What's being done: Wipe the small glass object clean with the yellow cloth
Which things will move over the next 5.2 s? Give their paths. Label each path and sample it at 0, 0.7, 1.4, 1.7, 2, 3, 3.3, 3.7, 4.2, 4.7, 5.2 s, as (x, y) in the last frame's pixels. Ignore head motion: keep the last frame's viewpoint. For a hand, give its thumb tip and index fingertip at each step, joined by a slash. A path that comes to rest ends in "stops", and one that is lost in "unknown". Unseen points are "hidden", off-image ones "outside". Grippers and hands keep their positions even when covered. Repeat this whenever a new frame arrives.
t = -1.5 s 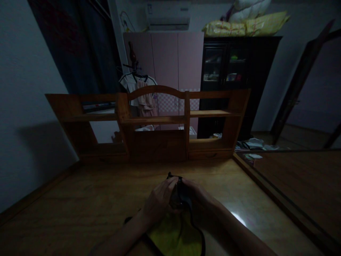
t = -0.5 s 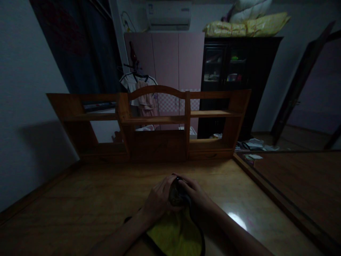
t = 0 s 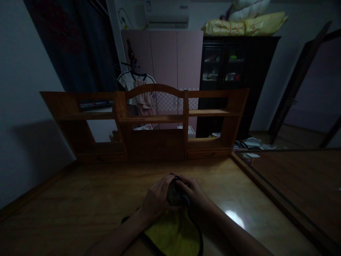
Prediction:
right hand: (178, 182)/(174, 173) (178, 185)/(174, 172) (179, 185)/(174, 172) (183, 183)/(174, 173) (184, 182)/(175, 173) (180, 183)/(174, 173) (180, 182)/(176, 171) (179, 182)/(173, 176) (179, 183)/(174, 176) (178, 184)/(173, 174) (178, 184)/(176, 182)

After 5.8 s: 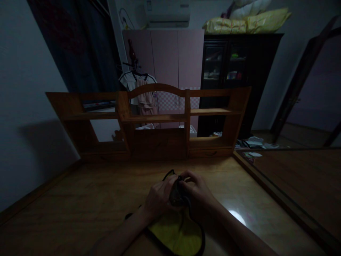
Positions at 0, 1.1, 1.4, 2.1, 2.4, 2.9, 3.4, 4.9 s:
right hand: (181, 182)/(180, 181) (181, 183)/(183, 182) (181, 183)/(182, 181) (180, 184)/(183, 181) (181, 184)/(182, 181) (182, 183)/(182, 181) (180, 181)/(176, 171) (184, 186)/(175, 172)

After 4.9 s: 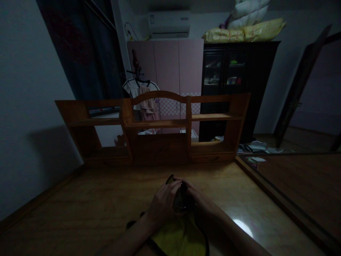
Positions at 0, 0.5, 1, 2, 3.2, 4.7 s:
right hand: (186, 193)/(178, 178) (187, 186)/(179, 179) (184, 188)/(177, 180) (181, 192)/(182, 189) (186, 196)/(178, 190) (186, 201)/(181, 191)

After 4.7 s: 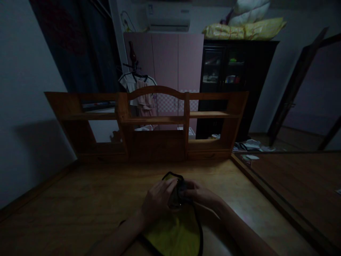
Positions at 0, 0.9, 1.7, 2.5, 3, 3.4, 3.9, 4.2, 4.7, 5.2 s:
small glass cup: (176, 196) (176, 194) (177, 191) (176, 189) (169, 181) stops
yellow cloth with dark trim: (174, 226) (176, 225) hidden (175, 218) (174, 217) stops
left hand: (181, 208)/(178, 182) (181, 204)/(177, 179) (172, 192)/(181, 183) (175, 196)/(181, 178) (176, 190)/(167, 168) (174, 187)/(166, 168) (167, 174)/(169, 173) (165, 173)/(169, 174) (170, 179)/(168, 171) (176, 188)/(168, 171)
right hand: (182, 196)/(177, 186) (182, 186)/(176, 182) unknown

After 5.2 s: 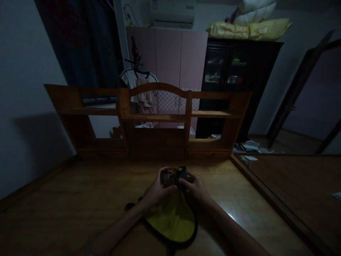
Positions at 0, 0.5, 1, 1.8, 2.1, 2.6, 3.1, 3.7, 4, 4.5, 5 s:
small glass cup: (168, 177) (166, 176) (167, 178) (172, 188) stops
yellow cloth with dark trim: (172, 213) (171, 213) (172, 214) (172, 221) (168, 226) (169, 228) (169, 229) (170, 229) (169, 229) (170, 228) (169, 224)
left hand: (176, 186)/(169, 169) (174, 182)/(169, 167) (176, 187)/(170, 167) (177, 196)/(175, 173) (174, 193)/(176, 176) (179, 196)/(175, 173) (179, 196)/(174, 173) (179, 197)/(176, 174) stops
right hand: (179, 180)/(179, 175) (179, 181)/(178, 174) (179, 181)/(177, 176) (177, 185)/(174, 179) (178, 189)/(173, 187) (184, 179)/(180, 183) (182, 180)/(177, 178) (180, 184)/(174, 175) stops

